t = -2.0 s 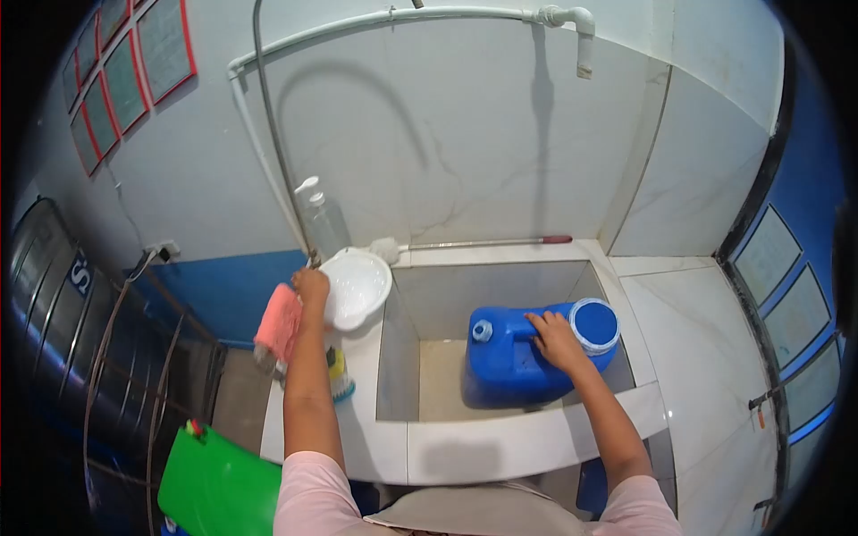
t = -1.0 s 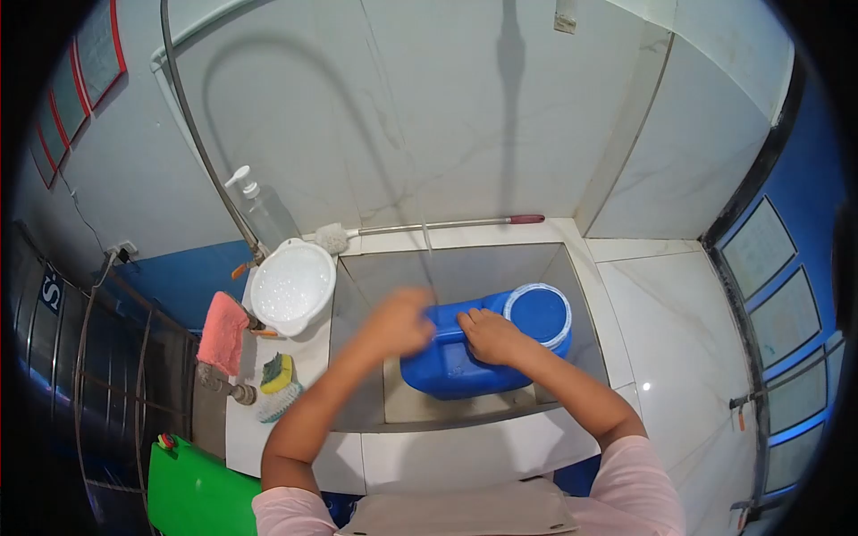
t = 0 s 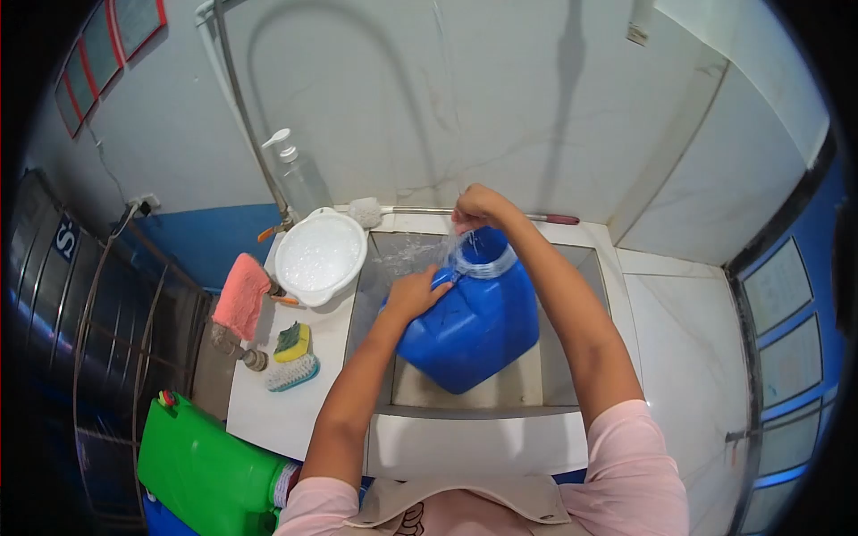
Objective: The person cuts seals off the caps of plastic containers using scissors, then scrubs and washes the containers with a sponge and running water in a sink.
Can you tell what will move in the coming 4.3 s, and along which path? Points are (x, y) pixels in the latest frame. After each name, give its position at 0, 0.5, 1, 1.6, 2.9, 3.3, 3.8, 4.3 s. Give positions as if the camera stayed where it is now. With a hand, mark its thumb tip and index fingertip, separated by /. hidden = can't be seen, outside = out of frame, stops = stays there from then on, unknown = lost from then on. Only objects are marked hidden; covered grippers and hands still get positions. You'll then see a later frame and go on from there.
blue plastic jerrycan: (469, 315) (465, 315) (451, 339) (447, 365) (497, 352) (522, 355) (511, 359) (516, 365)
teal-handled scissors: hidden hidden hidden (290, 354) (573, 333) (594, 351) (571, 356) (583, 341)
yellow-green sponge: (292, 342) (292, 342) (292, 342) (298, 322) (321, 319) stops
large clear plastic seal ring: (483, 252) (483, 252) (483, 252) (483, 252) (483, 252) (483, 252) (483, 252) (585, 368)
left hand: (448, 289)/(432, 279) (472, 271)/(452, 267) (453, 320)/(441, 305) (442, 373)/(440, 349) (517, 354)/(498, 341) (538, 367)/(515, 355) (523, 370)/(498, 360) (528, 384)/(507, 372)
right hand: (458, 218)/(453, 217) (451, 215)/(448, 218) (456, 229)/(459, 231) (304, 331)/(298, 317) (567, 327)/(570, 355) (594, 342)/(586, 372) (560, 357)/(570, 380) (571, 343)/(588, 358)

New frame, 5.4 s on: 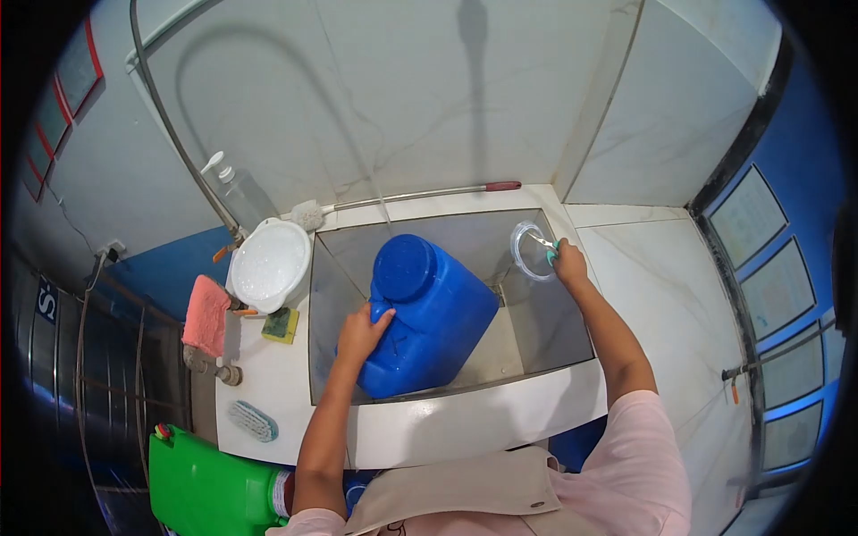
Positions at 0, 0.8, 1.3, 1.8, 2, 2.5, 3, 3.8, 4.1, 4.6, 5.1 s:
blue plastic jerrycan: (424, 316) (506, 340) (511, 338) (512, 338) (511, 339) (502, 339) stops
teal-handled scissors: (547, 247) (542, 275) (501, 304) (516, 299) (518, 305) (449, 368) (397, 375) (349, 353) (356, 340) (380, 331) (387, 293)
small blue cap: hidden (435, 346) (443, 344) (444, 344) (455, 348) (393, 316) (371, 331) (350, 346) (353, 342) (359, 332) (367, 312)
small plastic cap seal: hidden (462, 356) (473, 354) (468, 354) (480, 358) (403, 325) (369, 338) (346, 355) (348, 351) (354, 341) (367, 320)
left hand: (394, 313)/(374, 313) (455, 376)/(446, 352) (463, 372)/(445, 366) (467, 363)/(446, 351) (483, 367)/(476, 345) (407, 325)/(398, 310) (374, 339)/(366, 325) (362, 357)/(351, 338) (358, 355)/(348, 339) (365, 346)/(351, 330) (376, 326)/(363, 318)
right hand: (552, 256)/(561, 249) (542, 285)/(553, 279) (495, 313)/(506, 308) (505, 305)/(512, 306) (506, 307)/(512, 313) (451, 360)/(447, 390) (394, 369)/(400, 395) (366, 358)/(368, 345) (365, 348)/(366, 333) (370, 336)/(376, 327) (385, 300)/(391, 288)

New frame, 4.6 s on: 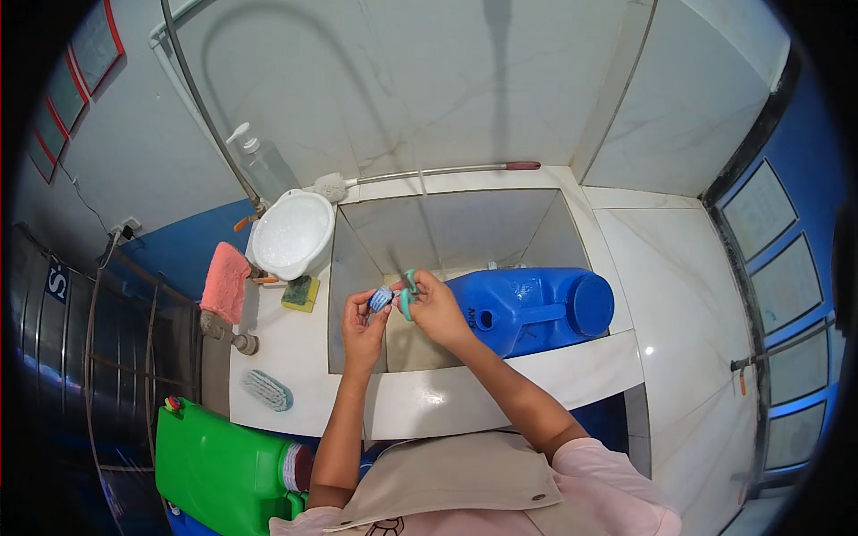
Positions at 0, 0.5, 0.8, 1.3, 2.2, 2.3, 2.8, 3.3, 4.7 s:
blue plastic jerrycan: (523, 310) (523, 310) (523, 310) (523, 310) (523, 310) (523, 310) (439, 322) (444, 310) (372, 300)
teal-handled scissors: (406, 291) (414, 255) (405, 249) (400, 222) (591, 253) (605, 263) (546, 275) (568, 275) (531, 266)
small blue cap: (381, 299) (392, 280) (391, 275) (397, 267) (310, 335) (300, 345) (304, 350) hidden hidden
small plastic cap seal: (381, 299) (394, 277) (374, 237) hidden hidden hidden hidden hidden hidden
left hand: (389, 307)/(376, 292) (401, 287)/(389, 279) (404, 281)/(387, 276) (406, 270)/(396, 271) (307, 332)/(305, 327) (296, 342)/(289, 339) (402, 337)/(398, 320) (337, 311)/(340, 283) (240, 298)/(236, 295)
right hand: (396, 297)/(402, 288) (411, 263)/(418, 252) (410, 260)/(418, 248) (405, 235)/(415, 225) (580, 259)/(591, 265) (593, 270)/(598, 277) (543, 275)/(542, 276) (579, 290)/(584, 280) (547, 269)/(547, 256)

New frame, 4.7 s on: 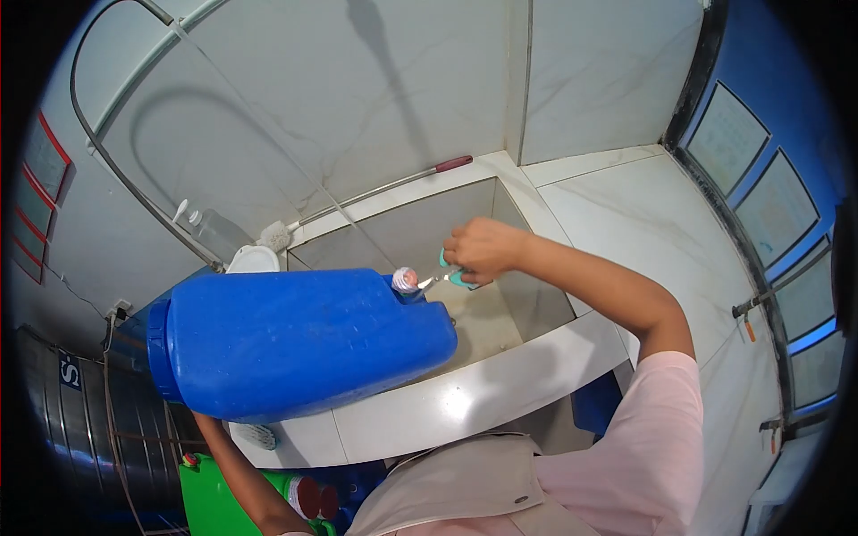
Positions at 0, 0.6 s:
blue plastic jerrycan: (302, 342) (324, 342)
teal-handled scissors: (448, 275) (445, 293)
right hand: (466, 273)/(464, 261) (461, 298)/(464, 284)

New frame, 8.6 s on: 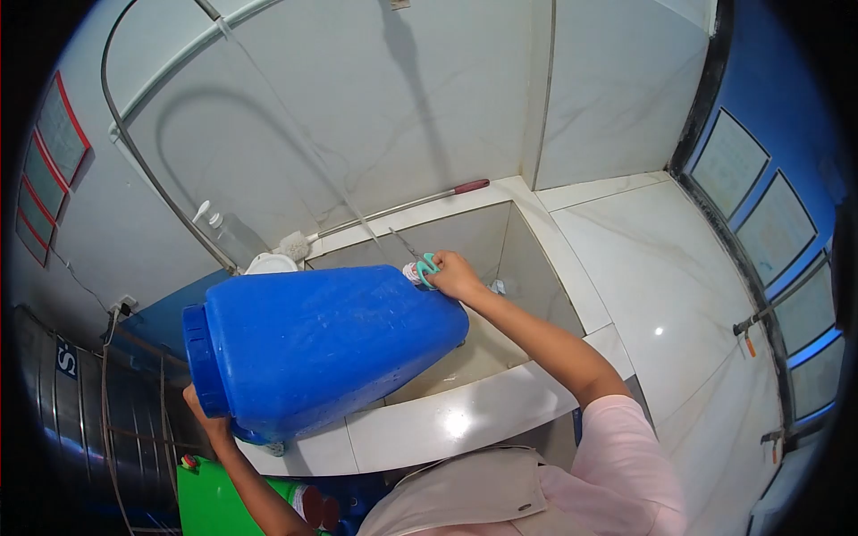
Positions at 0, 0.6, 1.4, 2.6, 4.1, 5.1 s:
blue plastic jerrycan: hidden (347, 336) (401, 317) (365, 347) (373, 327) (406, 318)
teal-handled scissors: (418, 261) (473, 268) (553, 240) stops
yellow-green sponge: hidden hidden (279, 345) (268, 345) (356, 233) (397, 283)
right hand: (421, 278)/(429, 270) (474, 270)/(485, 266) (362, 223)/(365, 226) (268, 337)/(270, 325) (349, 250)/(351, 234) (411, 291)/(403, 280)

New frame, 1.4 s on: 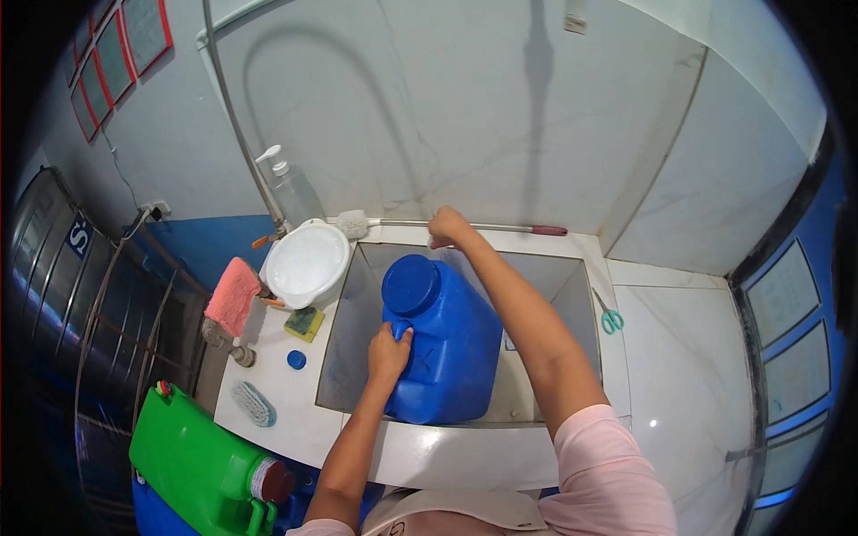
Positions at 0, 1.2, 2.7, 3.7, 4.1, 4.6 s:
blue plastic jerrycan: (440, 342) (394, 359) (410, 343) (448, 347) (429, 345) (418, 343)
yellow-green sponge: (304, 323) (292, 318) (429, 243) (454, 311) (456, 319) (399, 361)
left hand: (412, 328)/(393, 322) (387, 373)/(384, 356) (422, 341)/(407, 332) (459, 346)/(433, 340) (407, 330)/(386, 334) (371, 322)/(364, 346)
right hand: (434, 230)/(435, 234) (295, 311)/(301, 298) (416, 258)/(423, 241) (466, 325)/(461, 310) (454, 335)/(458, 319) (415, 359)/(411, 349)

